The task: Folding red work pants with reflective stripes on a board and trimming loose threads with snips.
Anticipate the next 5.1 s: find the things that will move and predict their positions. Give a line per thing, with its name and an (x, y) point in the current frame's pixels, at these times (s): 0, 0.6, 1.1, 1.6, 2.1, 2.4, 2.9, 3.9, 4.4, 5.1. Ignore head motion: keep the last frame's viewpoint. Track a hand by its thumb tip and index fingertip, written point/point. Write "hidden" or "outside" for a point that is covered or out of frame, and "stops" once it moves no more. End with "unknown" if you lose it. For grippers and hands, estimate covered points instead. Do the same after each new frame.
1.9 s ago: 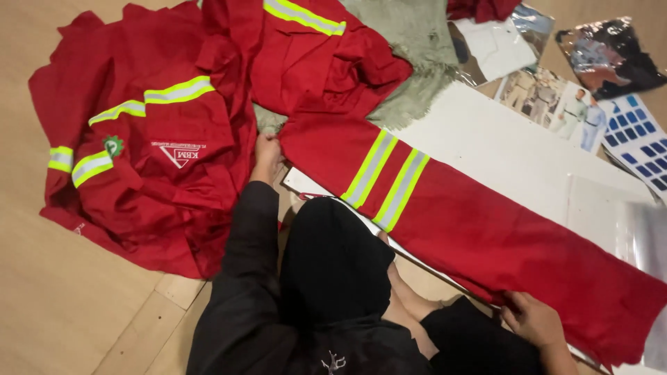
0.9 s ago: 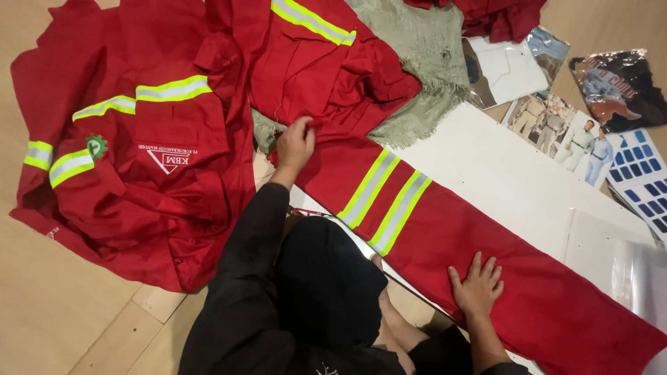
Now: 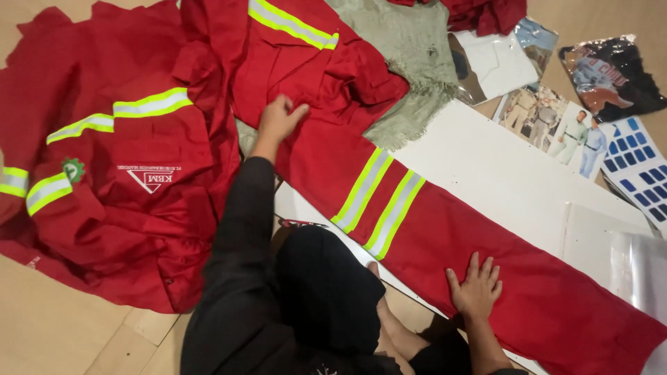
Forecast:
red work pants with reflective stripes: (462, 242) (461, 245) (461, 245) (449, 246) (447, 244) (453, 249) (456, 252) (452, 254) (458, 254) (449, 249)
left hand: (303, 111)/(287, 108) (281, 125)/(268, 132) (327, 195)/(329, 176) (353, 215)/(356, 185) (448, 313)/(451, 303) (450, 305)/(449, 302) (498, 327)/(498, 317) (509, 348)/(524, 318) (532, 326)/(537, 298) (534, 324)/(539, 286)
right hand: (449, 270)/(478, 256) (445, 264)/(474, 250) (439, 265)/(465, 252) (506, 310)/(515, 296) (494, 337)/(501, 333) (502, 336)/(509, 339) (502, 334)/(500, 331) outside (561, 317)/(573, 297) (631, 325)/(638, 314)

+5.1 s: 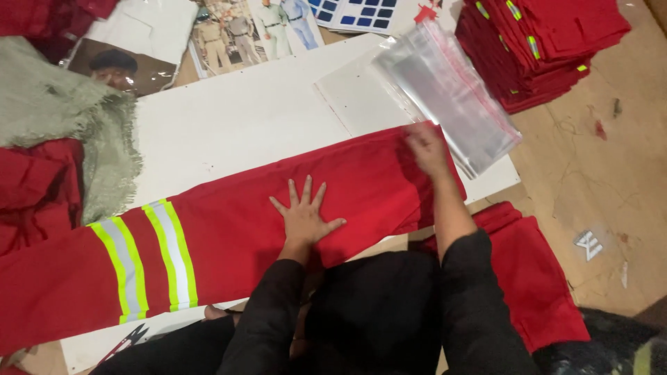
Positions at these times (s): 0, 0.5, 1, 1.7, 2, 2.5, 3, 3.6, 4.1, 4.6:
red work pants with reflective stripes: (238, 231) (235, 231) (279, 221) (282, 219) (281, 218) (276, 228) (245, 163) (261, 213) (268, 205) (264, 207)
left hand: (341, 221)/(324, 185) (341, 219)/(323, 183) (246, 200)/(229, 178) (172, 215)/(167, 213) (131, 243)/(122, 225) (26, 287)/(31, 290) outside (42, 315)/(42, 316) (105, 290)/(84, 263) (124, 286)/(85, 270)
right hand: (407, 142)/(404, 128) (426, 183)/(436, 173) (480, 142)/(482, 132) (360, 133)/(364, 133) (389, 128)/(385, 124) (443, 118)/(447, 117) (491, 121)/(491, 126) (437, 177)/(445, 176) (350, 189)/(353, 163) (474, 168)/(476, 167)

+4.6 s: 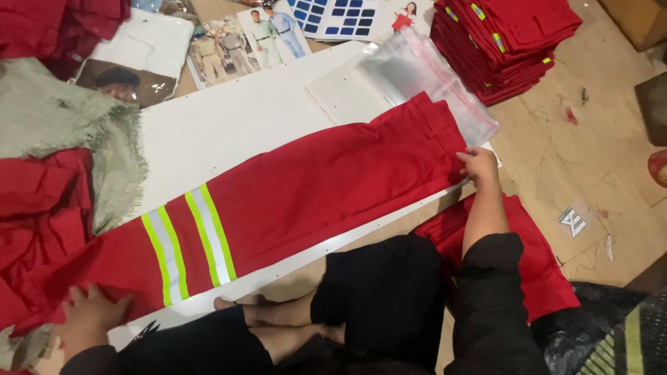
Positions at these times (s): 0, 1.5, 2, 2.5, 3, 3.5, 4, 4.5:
left hand: (136, 297)/(97, 285) (358, 233)/(353, 217) (392, 205)/(380, 188) (431, 149)/(427, 141) (456, 177)/(455, 168) (438, 170)/(436, 170) (441, 173)/(439, 172) (436, 196)/(436, 191)
right hand: (461, 155)/(463, 154) (476, 176)/(487, 165) (472, 149)/(481, 141) (481, 158)/(471, 149) (464, 122)/(455, 113) (438, 121)/(437, 111) (437, 120)/(438, 117) (445, 113)/(453, 110)

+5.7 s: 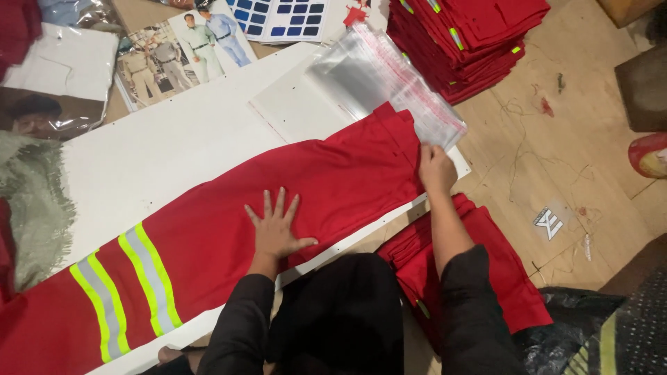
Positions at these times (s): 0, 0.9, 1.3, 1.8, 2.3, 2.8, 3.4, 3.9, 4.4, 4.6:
left hand: (317, 242)/(298, 196) (351, 228)/(339, 183) (349, 228)/(339, 187) (314, 266)/(300, 226) unknown
right hand: (423, 144)/(427, 159) (336, 152)/(345, 131) (342, 151)/(357, 125) (356, 203)/(362, 172) (442, 175)/(443, 170) (390, 186)/(400, 175) (459, 180)/(483, 178) (386, 174)/(399, 172) (457, 174)/(475, 176) (431, 161)/(468, 155)

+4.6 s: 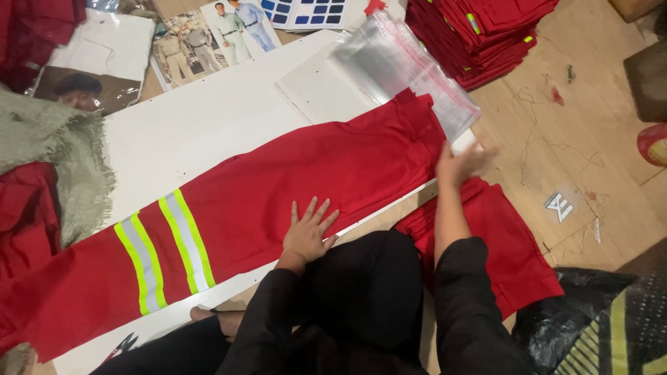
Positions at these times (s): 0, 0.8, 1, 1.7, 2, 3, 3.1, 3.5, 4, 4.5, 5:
left hand: (336, 236)/(338, 212) (333, 237)/(335, 213) (326, 224)/(320, 199) (208, 216)/(186, 192) (217, 217)/(195, 196) (208, 214)/(193, 192) (209, 213)/(193, 192) (208, 213)/(191, 193) (210, 216)/(191, 193) (85, 260)/(56, 242) (35, 307)/outside
right hand: (450, 141)/(487, 134) (392, 121)/(413, 101) (328, 154)/(340, 123) (271, 176)/(262, 158) (272, 171)/(268, 165) (271, 145)/(284, 142) (259, 153)/(270, 146) (237, 160)/(246, 152) (219, 216)/(212, 186) (225, 218)/(220, 187) (222, 218)/(218, 184)

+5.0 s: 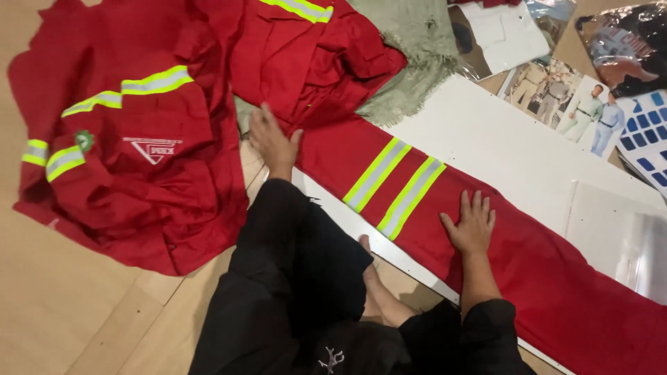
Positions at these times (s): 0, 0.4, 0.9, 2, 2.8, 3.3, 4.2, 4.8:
red work pants with reflective stripes: (459, 227) (446, 215) (448, 214) (494, 231) (528, 259) (495, 240) (476, 231) (475, 230)
left hand: (302, 133)/(269, 105) (285, 137)/(280, 140) (294, 136)/(284, 138) (453, 183)/(458, 173) (416, 245)/(419, 201) (388, 188)/(405, 175) (394, 219)/(387, 178) (391, 192)/(382, 177)
right hand: (439, 213)/(462, 191) (376, 211)/(386, 189) (378, 201)/(406, 175) (378, 214)/(404, 207) (427, 219)/(425, 221) (495, 255)/(508, 268) (533, 263)/(529, 261) (451, 229)/(473, 224)

